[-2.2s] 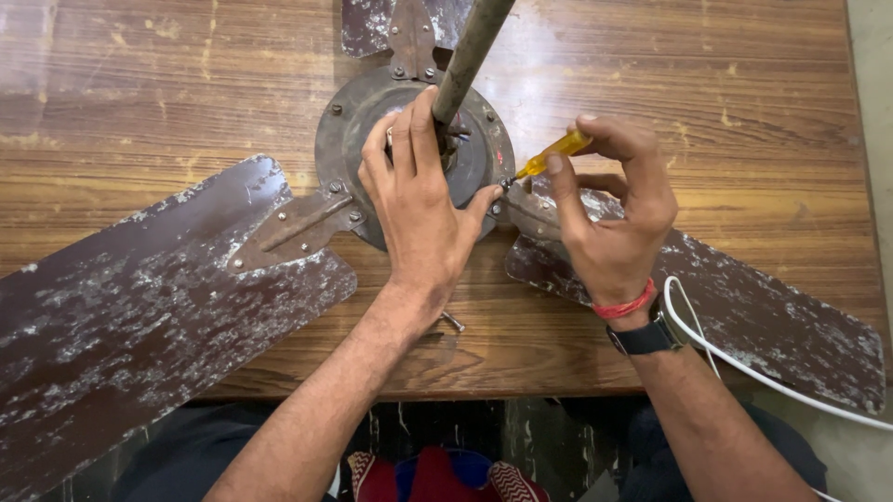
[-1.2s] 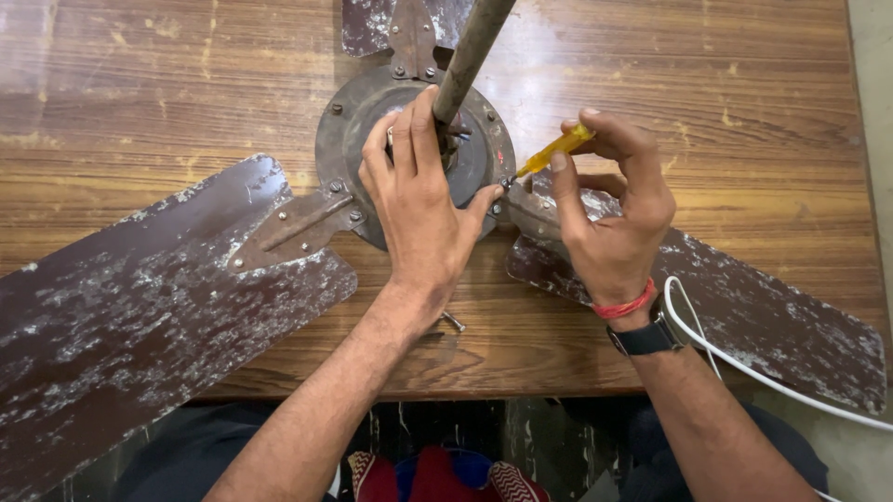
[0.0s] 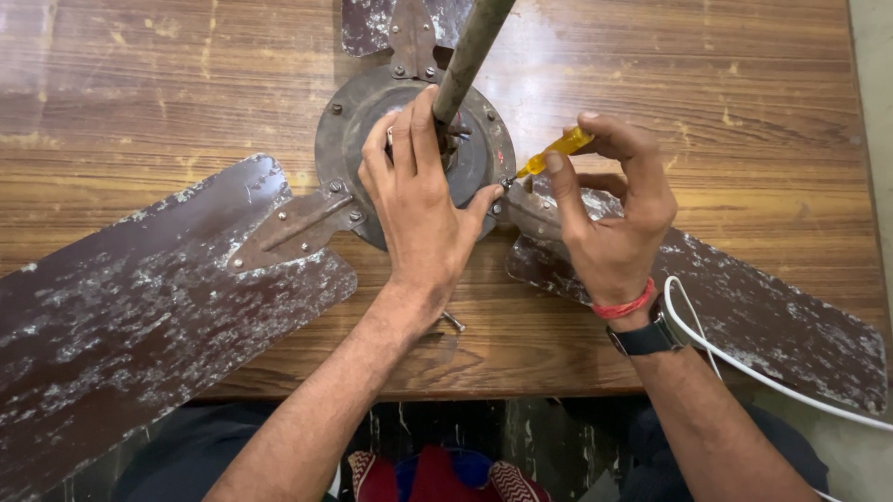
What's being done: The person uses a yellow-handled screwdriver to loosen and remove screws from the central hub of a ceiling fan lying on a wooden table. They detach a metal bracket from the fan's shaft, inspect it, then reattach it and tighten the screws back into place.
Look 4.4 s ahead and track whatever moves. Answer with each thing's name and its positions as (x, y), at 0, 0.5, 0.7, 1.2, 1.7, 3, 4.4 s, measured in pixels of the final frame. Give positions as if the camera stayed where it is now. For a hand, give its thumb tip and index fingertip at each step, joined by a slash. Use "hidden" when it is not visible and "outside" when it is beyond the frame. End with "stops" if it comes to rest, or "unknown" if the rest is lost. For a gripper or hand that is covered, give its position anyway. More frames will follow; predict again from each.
yellow-handled screwdriver: (550, 155) (552, 154) (551, 155) (554, 155) (554, 153) (546, 198) (479, 312)
right hand: (553, 157)/(585, 118) (557, 156)/(586, 119) (555, 159)/(583, 122) (559, 159)/(587, 120) (561, 157)/(588, 116) (510, 188)/(515, 168) (481, 318)/(459, 298)

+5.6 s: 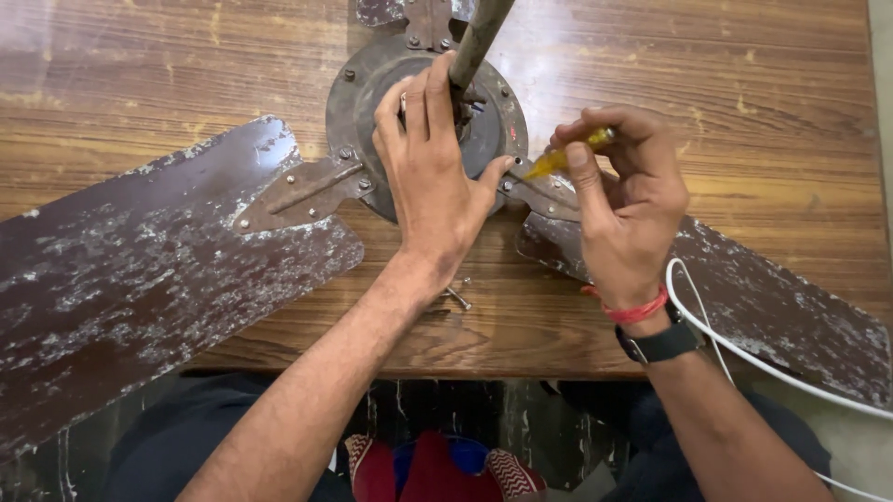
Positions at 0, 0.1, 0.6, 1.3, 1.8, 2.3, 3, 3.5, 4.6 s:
right hand: (570, 147)/(589, 123) (563, 148)/(584, 124) (559, 153)/(575, 122) (552, 157)/(565, 127) (549, 159)/(560, 127) (542, 165)/(561, 118) (541, 162)/(560, 115) (548, 158)/(569, 124) (571, 157)/(587, 133)

